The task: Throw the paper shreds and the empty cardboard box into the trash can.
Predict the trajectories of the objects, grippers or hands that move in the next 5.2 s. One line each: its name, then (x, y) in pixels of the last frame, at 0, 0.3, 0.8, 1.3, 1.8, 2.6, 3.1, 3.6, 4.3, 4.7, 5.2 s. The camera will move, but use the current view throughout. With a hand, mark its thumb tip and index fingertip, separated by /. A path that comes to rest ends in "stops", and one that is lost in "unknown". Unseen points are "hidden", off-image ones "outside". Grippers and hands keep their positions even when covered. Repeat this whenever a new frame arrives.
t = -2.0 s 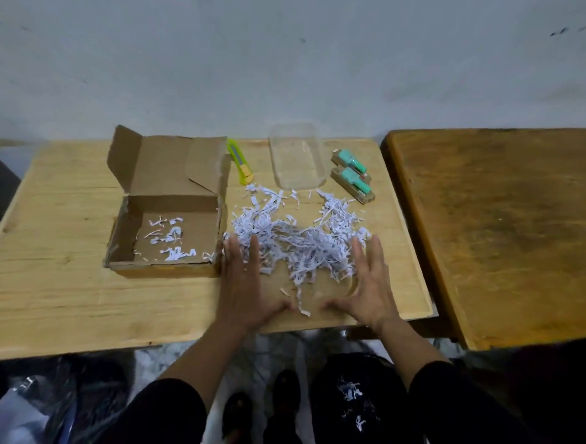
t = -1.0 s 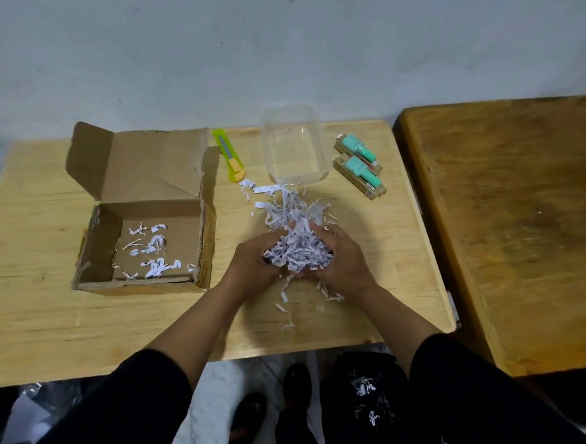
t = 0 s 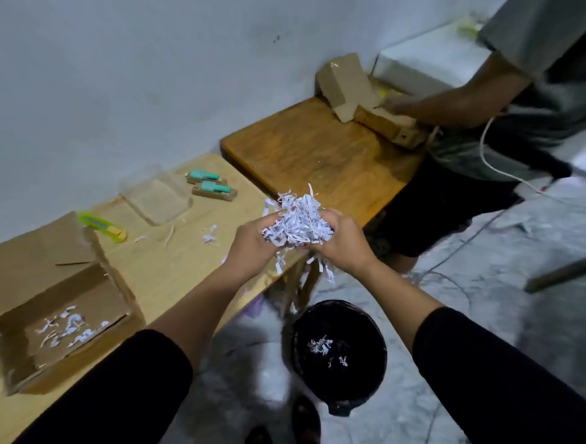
large bunch of white paper shreds: (299, 224) (350, 274) (350, 337) (331, 353) stops
small clump of white paper shreds: hidden (230, 261) (230, 261) (230, 261) (230, 261) (230, 261) (221, 253) (193, 237) (236, 260) stops
left hand: (293, 241)/(292, 217) (369, 289)/(362, 273) (364, 335)/(359, 311) (368, 306)/(357, 295) (373, 208)/(354, 195) (217, 286)/(172, 279) (203, 263)/(138, 250) (176, 238)/(157, 227) (230, 266)/(223, 249) (198, 251)/(187, 238) (196, 256)/(183, 241)
right hand: (294, 245)/(301, 216) (363, 296)/(372, 268) (369, 343)/(376, 317) (381, 313)/(386, 301) (394, 217)/(401, 205) (228, 288)/(238, 237) (211, 279)/(207, 225) (185, 252)/(174, 217) (228, 269)/(224, 242) (215, 249)/(213, 228) (189, 243)/(172, 232)

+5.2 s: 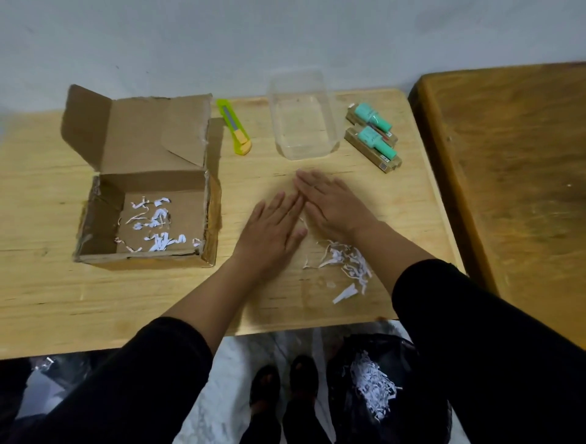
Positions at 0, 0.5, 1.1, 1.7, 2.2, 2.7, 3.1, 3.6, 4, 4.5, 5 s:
small clump of white paper shreds: (347, 265) (345, 270) (369, 290) (354, 263) (365, 276) (393, 298) (466, 383) outside hidden hidden hidden
left hand: (304, 228)/(301, 194) (323, 268)/(316, 230) (314, 263)/(305, 225) (310, 259)/(307, 222) (311, 258)/(308, 222) (314, 261)/(310, 226) (371, 304)/(359, 261) (362, 298)/(358, 259) (365, 301)/(358, 265) (377, 291)/(358, 255) (97, 197)/(90, 165)
right hand: (305, 201)/(295, 175) (345, 240)/(335, 216) (345, 314)/(364, 247) (339, 272)/(338, 257) (353, 264)/(356, 261) (377, 279)/(389, 300) (449, 358)/(439, 354) (456, 437)/(465, 427) (464, 442)/(477, 420) (506, 370)/(513, 343) (296, 212)/(325, 141)

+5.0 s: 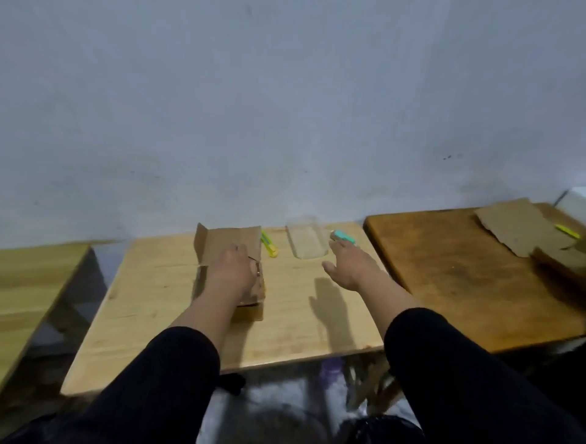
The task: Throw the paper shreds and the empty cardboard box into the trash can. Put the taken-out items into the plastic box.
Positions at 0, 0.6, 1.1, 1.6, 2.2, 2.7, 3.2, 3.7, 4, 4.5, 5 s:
open brown cardboard box: (229, 268) (237, 278) (235, 275) (257, 250) (396, 320) outside outside outside outside hidden hidden
left hand: (251, 259)/(242, 250) (217, 309)/(194, 278) (216, 301)/(196, 276) (232, 277)/(217, 247) (352, 349)/(354, 300) outside/(429, 432) outside/(437, 427) (485, 343)/(471, 315) (451, 257)/(437, 232) (331, 196)/(317, 188) (303, 235)/(294, 225)
right hand: (323, 260)/(329, 239) (240, 310)/(259, 274) (243, 298)/(258, 269) (261, 280)/(277, 253) (383, 379)/(427, 358) outside outside (540, 384)/(572, 371) (511, 288)/(538, 264) (384, 213)/(396, 201) (345, 230)/(355, 219)

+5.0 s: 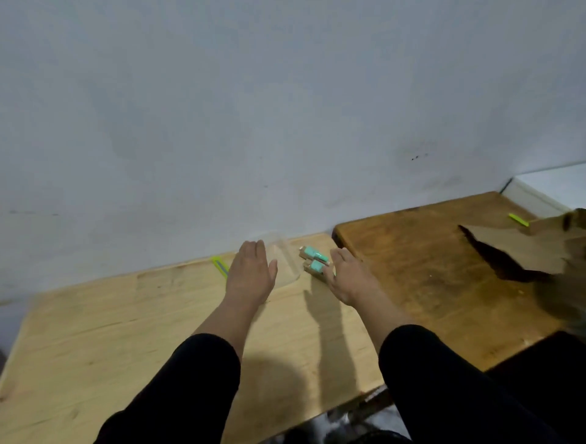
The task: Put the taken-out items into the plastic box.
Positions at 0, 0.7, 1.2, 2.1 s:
pair of teal items on brown packs: (316, 262) (316, 262) (309, 257) (274, 253)
left hand: (273, 273)/(259, 260) (281, 271)/(255, 247) (282, 269)/(254, 247) (285, 279)/(251, 250)
right hand: (323, 263)/(332, 246) (317, 283)/(320, 248) (305, 269)/(308, 245) (271, 256)/(280, 236)

